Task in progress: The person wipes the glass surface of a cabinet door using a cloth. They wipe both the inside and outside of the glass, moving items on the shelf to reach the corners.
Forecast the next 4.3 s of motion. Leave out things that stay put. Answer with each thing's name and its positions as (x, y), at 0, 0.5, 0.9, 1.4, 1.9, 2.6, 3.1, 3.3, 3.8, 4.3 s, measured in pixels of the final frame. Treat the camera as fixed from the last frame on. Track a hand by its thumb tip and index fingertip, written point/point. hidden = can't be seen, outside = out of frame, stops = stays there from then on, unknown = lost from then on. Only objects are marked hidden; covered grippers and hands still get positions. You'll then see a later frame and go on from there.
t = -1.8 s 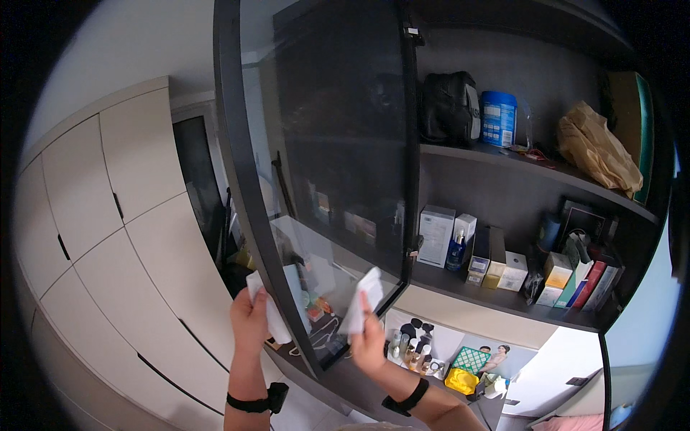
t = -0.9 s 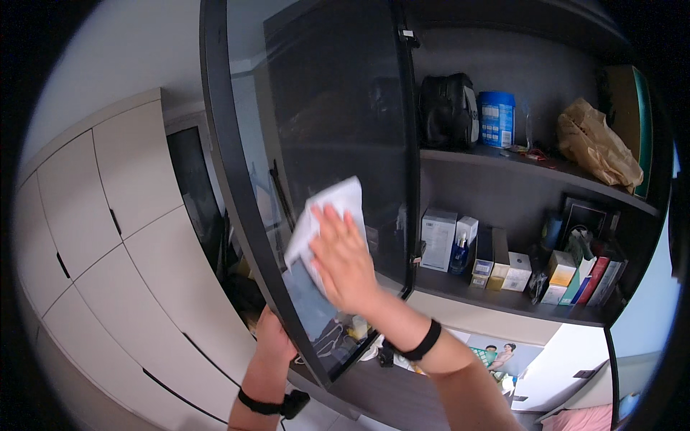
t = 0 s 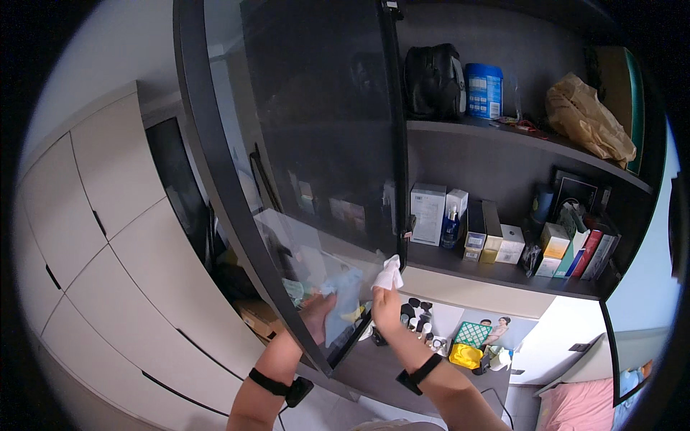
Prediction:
white ribbed cloth: (343, 296) (332, 316) (336, 317) (326, 319) (325, 318) (327, 329) (335, 319) (343, 322) (380, 318) (473, 277)
thin white wipe: (389, 275) (369, 317) (403, 267) (335, 367) (362, 342) (303, 247) (402, 218) (394, 258) (456, 270) (530, 283)
black-framed glass cabinet door: (302, 156) (301, 164) (309, 175) (311, 193) (318, 189) (315, 166) (314, 161) (317, 166) (420, 164) (510, 139)
left hand: (328, 294)/(346, 294) (320, 315)/(333, 311) (318, 319)/(324, 317) (314, 324)/(320, 321) (306, 320)/(317, 313) (310, 317)/(316, 307) (320, 320)/(326, 314) (332, 328)/(339, 322) (383, 330)/(389, 316) (471, 308)/(480, 279)
right hand: (377, 288)/(387, 274) (354, 340)/(372, 316) (402, 278)/(408, 269) (341, 371)/(334, 363) (370, 341)/(365, 333) (307, 280)/(302, 235) (393, 238)/(393, 238) (385, 275)/(384, 277) (404, 272)/(397, 251) (561, 277)/(549, 264)

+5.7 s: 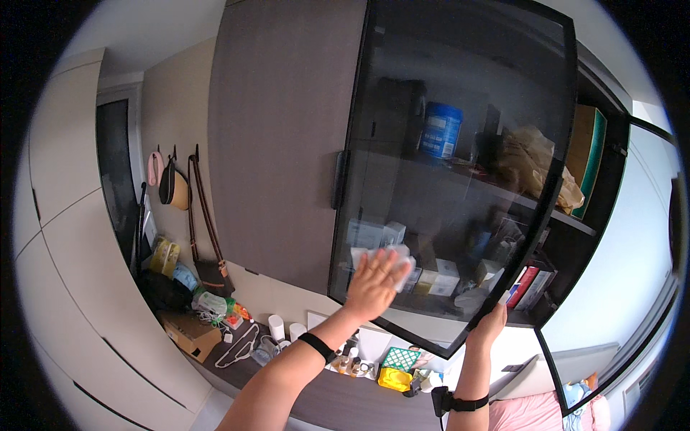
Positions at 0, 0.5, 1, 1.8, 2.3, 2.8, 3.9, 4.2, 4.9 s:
white ribbed cloth: (390, 262) (343, 143) (337, 204) (359, 307) (379, 324) (334, 293) (448, 357) (462, 336) (517, 242)
thin white wipe: (474, 300) (474, 302) (472, 304) (467, 310) (462, 313) (461, 313) (458, 315) (467, 296) (443, 330)
black-framed glass cabinet door: (458, 172) (458, 176) (449, 181) (451, 183) (445, 186) (439, 184) (437, 180) (430, 180) (432, 176)
left hand: (402, 288)/(417, 271) (345, 155)/(340, 142) (336, 200)/(338, 192) (365, 322)/(362, 305) (393, 344)/(401, 333) (338, 306)/(335, 295) (447, 354)/(440, 358) (471, 314)/(467, 324) (530, 197)/(526, 203)
right hand: (502, 293)/(493, 285) (504, 299)/(493, 291) (503, 301)/(493, 293) (495, 307)/(484, 302) (488, 310)/(478, 309) (490, 309)/(477, 308) (481, 318)/(471, 316) (476, 319)/(466, 311) (466, 336)/(455, 329)

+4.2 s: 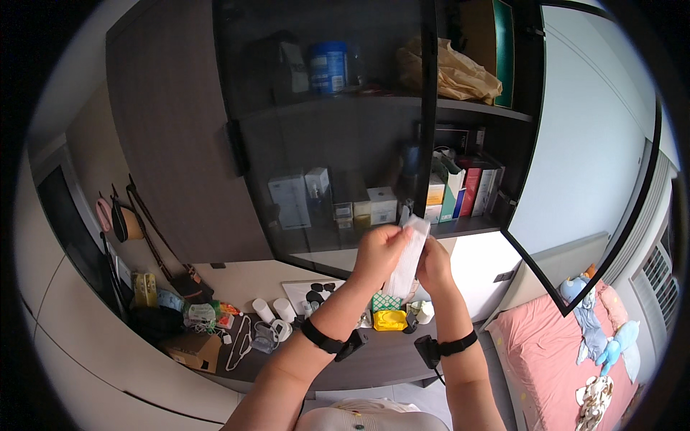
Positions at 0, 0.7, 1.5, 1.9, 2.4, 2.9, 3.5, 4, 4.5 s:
white ribbed cloth: (408, 256) (405, 138) (181, 307) (170, 330) (227, 370) (221, 371) (220, 341) (234, 353) (239, 350)
thin white wipe: (405, 215) (392, 257) (277, 335) (210, 311) (279, 245) (162, 254) (256, 255) (282, 201) (284, 204)
black-framed glass cabinet door: (326, 116) (326, 112) (198, 179) (165, 176) (165, 180) (163, 182) (157, 180) stops
left hand: (409, 232)/(409, 243) (397, 87)/(404, 96) (150, 267)/(169, 238) (147, 312)/(152, 292) (199, 343)/(202, 333) (198, 341)/(200, 330) (201, 336)/(207, 328) (216, 349)/(222, 339) (222, 348)/(229, 339)
right hand: (423, 236)/(410, 231) (419, 256)/(405, 252) (279, 338)/(267, 325) (214, 341)/(200, 316) (273, 265)/(270, 263) (178, 310)/(159, 284) (260, 267)/(258, 256) (281, 209)/(281, 206) (281, 214)/(281, 209)

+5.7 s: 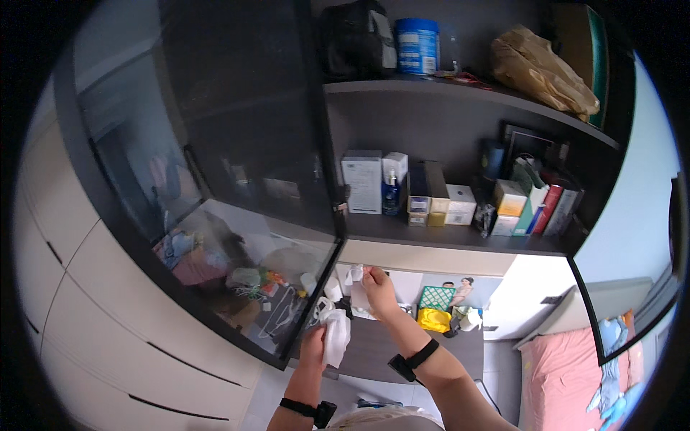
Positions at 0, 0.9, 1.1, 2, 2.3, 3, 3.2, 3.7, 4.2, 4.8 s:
white ribbed cloth: (335, 335) (406, 323) (417, 315) (459, 321) (497, 305) (573, 265) (581, 284) (578, 340) (568, 332) (550, 333)
thin white wipe: (357, 274) (484, 337) (491, 342) (567, 379) (599, 379) (610, 354) (610, 351) (594, 356) (566, 372) (574, 335)
black-framed glass cabinet door: (641, 199) (641, 199) (641, 199) (641, 199) (641, 199) (663, 214) (665, 215) (667, 220) (662, 226) (655, 210)
left hand: (323, 326)/(332, 324) (401, 307)/(410, 308) (413, 300)/(422, 301) (457, 304)/(464, 306) (497, 286)/(500, 288) (572, 273)/(573, 268) (580, 290)/(576, 290) (573, 349)/(577, 345) (563, 349)/(569, 343) (541, 343)/(539, 344)
right hand: (365, 271)/(360, 272) (503, 328)/(491, 319) (514, 333)/(500, 326) (576, 388)/(578, 379) (604, 389)/(607, 379) (610, 357)/(604, 366) (609, 354)/(603, 365) (593, 362)/(585, 371) (574, 376)/(567, 365) (575, 337)/(572, 332)

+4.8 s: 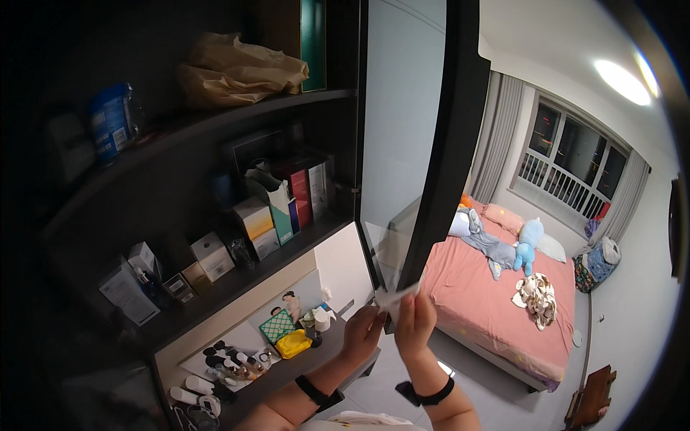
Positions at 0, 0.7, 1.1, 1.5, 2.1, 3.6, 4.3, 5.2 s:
white ribbed cloth: (383, 302) (369, 229) (366, 233) (361, 262) (344, 253) (322, 264) (285, 306) (259, 226)
thin white wipe: (405, 293) (409, 254) (405, 220) (417, 79) (395, 84) outside outside outside
black-framed glass cabinet door: (415, 135) (399, 123) (392, 116) (386, 110) (368, 112) (341, 99) (308, 91) (297, 88)
left hand: (381, 316)/(381, 317) (378, 258)/(385, 247) (382, 249)/(378, 238) (379, 256)/(370, 244) (361, 253)/(351, 245) (329, 250)/(325, 240) (280, 229)/(282, 219) (245, 216)/(255, 214)
right hand: (408, 296)/(401, 292) (429, 248)/(411, 236) (418, 216)/(411, 198) (428, 44)/(403, 66) (411, 47)/(377, 75) outside outside outside

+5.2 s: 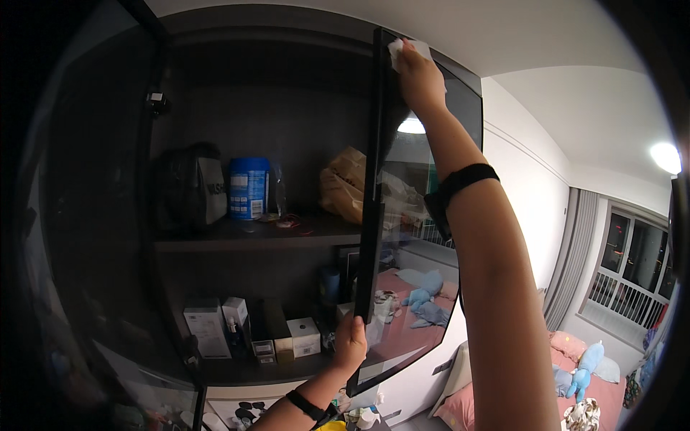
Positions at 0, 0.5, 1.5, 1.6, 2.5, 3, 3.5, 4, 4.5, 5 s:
white ribbed cloth: (367, 329) (370, 328) (375, 136) (378, 136) (382, 138) (393, 139) (378, 139) (373, 156) (354, 250) (368, 304)
thin white wipe: (410, 54) (449, 80) (418, 145) (417, 150) (455, 158) (482, 124) (450, 153) (434, 179) (395, 224) (395, 240)
left hand: (360, 318)/(365, 318) (361, 321)/(365, 323) (379, 88)/(375, 118) (380, 84)/(374, 113) (372, 81)/(370, 113) (377, 81)/(375, 112) (370, 82)/(367, 112) (366, 90)/(365, 122) (338, 169)/(365, 179) (348, 229)/(372, 248)
right hand: (399, 52)/(396, 43) (444, 83)/(442, 67) (424, 157)/(420, 131) (414, 163)/(409, 137) (438, 178)/(432, 158) (473, 117)/(471, 110) (430, 165)/(436, 141) (411, 197)/(422, 172) (386, 244)/(389, 215) (399, 260)/(405, 232)

